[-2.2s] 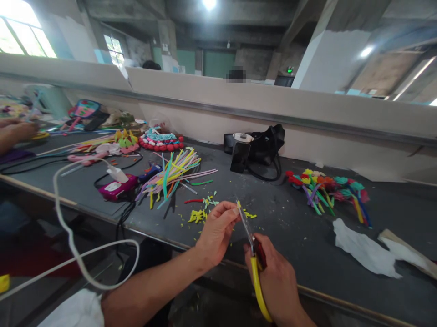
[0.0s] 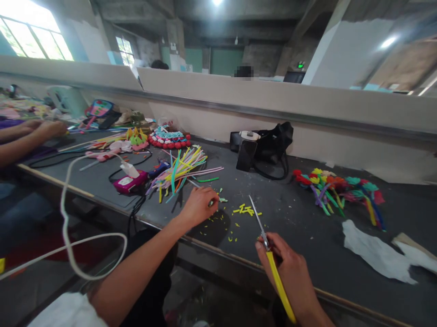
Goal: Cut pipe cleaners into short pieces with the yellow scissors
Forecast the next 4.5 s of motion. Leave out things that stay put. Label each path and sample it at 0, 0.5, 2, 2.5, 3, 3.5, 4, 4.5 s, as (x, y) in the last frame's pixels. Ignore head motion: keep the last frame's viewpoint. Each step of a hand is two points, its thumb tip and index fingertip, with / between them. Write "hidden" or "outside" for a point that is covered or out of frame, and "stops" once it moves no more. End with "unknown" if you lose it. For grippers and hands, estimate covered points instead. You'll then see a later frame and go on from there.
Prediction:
yellow-handled scissors: (268, 251) (268, 246) (261, 246) (259, 246) (259, 247) (273, 239) (275, 240) (278, 243)
short yellow pipe cleaner piece: hidden hidden (242, 198) (241, 198) (241, 199) (246, 209) (251, 219) (257, 230)
left hand: (216, 204)/(219, 203) (236, 211)/(237, 214) (244, 204)/(241, 206) (243, 202)/(241, 205) (242, 203)/(241, 206) (249, 236)/(250, 239) (254, 239)/(254, 241) (251, 238)/(255, 236)
right hand: (259, 244)/(259, 244) (259, 239)/(259, 237) (258, 239)/(258, 229) (258, 242)/(257, 232) (259, 241)/(256, 233) (257, 232)/(262, 222) (265, 232)/(264, 222) (264, 234)/(266, 225)

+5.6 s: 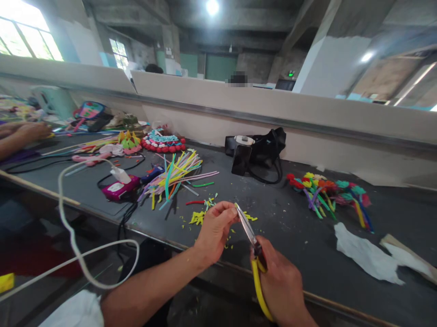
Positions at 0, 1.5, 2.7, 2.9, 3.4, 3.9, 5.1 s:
yellow-handled scissors: (255, 255) (264, 256) (255, 255) (254, 255) (258, 254) (268, 261) (266, 228)
left hand: (239, 210)/(236, 213) (235, 213)/(233, 215) (239, 212)/(237, 215) (238, 211)/(236, 214) (228, 213)/(227, 216) (224, 213)/(226, 213) (254, 231)/(249, 231)
right hand: (258, 253)/(254, 241) (254, 247)/(256, 238) (254, 251)/(252, 240) (255, 252)/(251, 242) (252, 247)/(250, 247) (264, 256)/(261, 253) (255, 222)/(257, 211)

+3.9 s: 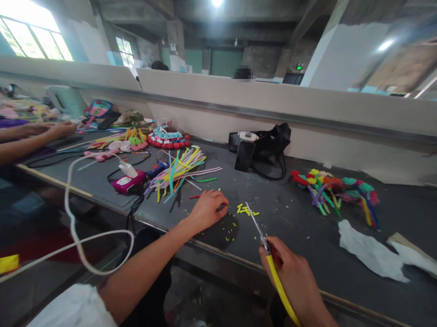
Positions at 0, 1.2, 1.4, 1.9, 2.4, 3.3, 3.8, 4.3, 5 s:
yellow-handled scissors: (268, 253) (266, 222) (262, 225) (250, 240) (250, 242) (251, 241) (267, 234) (267, 237) (254, 243)
short yellow pipe cleaner piece: hidden (250, 216) (246, 209) (232, 192) (233, 193) (235, 199) hidden hidden (233, 197)
left hand: (225, 207)/(228, 207) (254, 224)/(249, 224) (246, 213)/(245, 213) (234, 198)/(231, 199) (235, 198)/(232, 200) (236, 204)/(235, 205) (247, 234)/(245, 236) (245, 235)/(246, 238) (234, 202)/(233, 203)
right hand: (264, 249)/(261, 246) (255, 215)/(257, 205) (253, 219)/(256, 210) (247, 233)/(246, 227) (247, 235)/(245, 231) (247, 236)/(246, 235) (253, 228)/(256, 219) (254, 230)/(255, 220) (250, 237)/(250, 230)

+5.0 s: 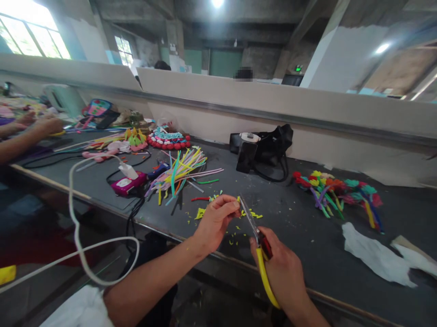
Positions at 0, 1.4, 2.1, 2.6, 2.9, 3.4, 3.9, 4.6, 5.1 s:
yellow-handled scissors: (259, 247) (266, 247) (264, 242) (269, 225) (267, 225) (265, 229) (258, 248) (257, 248) (253, 244)
short yellow pipe cleaner piece: hidden hidden hidden (250, 221) (252, 229) (250, 233) (237, 198) stops
left hand: (240, 205)/(238, 207) (204, 210)/(207, 212) (241, 212)/(242, 213) (246, 223)/(245, 225) (250, 231)/(248, 233) (248, 237)/(248, 236) (239, 202)/(237, 205) stops
right hand: (255, 241)/(255, 233) (262, 243)/(260, 240) (261, 239)/(258, 235) (258, 221)/(261, 212) (259, 223)/(259, 214) (257, 226)/(258, 218) (256, 242)/(254, 233) (258, 245)/(253, 235) (256, 242)/(250, 236)

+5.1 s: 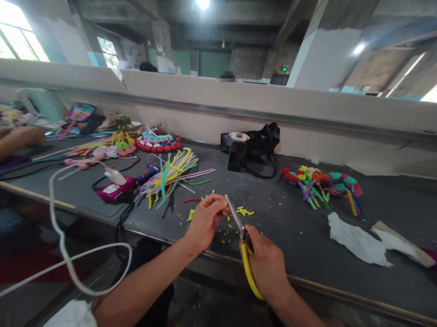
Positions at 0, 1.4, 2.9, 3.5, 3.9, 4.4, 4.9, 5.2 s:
yellow-handled scissors: (244, 242) (262, 237) (249, 245) (258, 241) (262, 240) (257, 237) (259, 221) (255, 221)
short yellow pipe cleaner piece: (226, 198) hidden (230, 200) (216, 207) hidden hidden hidden hidden
left hand: (228, 202)/(226, 205) (244, 238)/(243, 242) (232, 206)/(230, 208) (211, 212)/(213, 212) (214, 211)/(216, 210) (232, 211)/(233, 212) (235, 223)/(236, 225) (236, 225)/(237, 226)
right hand: (247, 240)/(242, 234) (253, 232)/(250, 222) (250, 243)/(245, 235) (255, 238)/(252, 233) (259, 237)/(257, 232) (254, 234)/(251, 230) (249, 219)/(251, 209) (248, 219)/(250, 210)

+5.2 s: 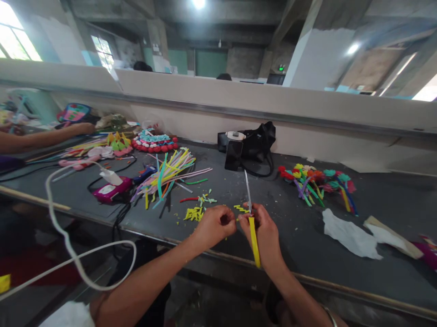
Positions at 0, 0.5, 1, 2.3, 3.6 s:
yellow-handled scissors: (251, 218) (251, 220) (248, 234) (255, 234) (249, 239)
short yellow pipe cleaner piece: (237, 220) (239, 224) (222, 196) (233, 209) (228, 197)
left hand: (232, 223)/(233, 224) (238, 226)/(236, 228) (223, 200)/(222, 202) (233, 214)/(232, 216) (230, 203)/(229, 204)
right hand: (244, 217)/(246, 207) (245, 219)/(244, 208) (244, 228)/(245, 221) (246, 229)/(247, 226) (248, 235)/(246, 229)

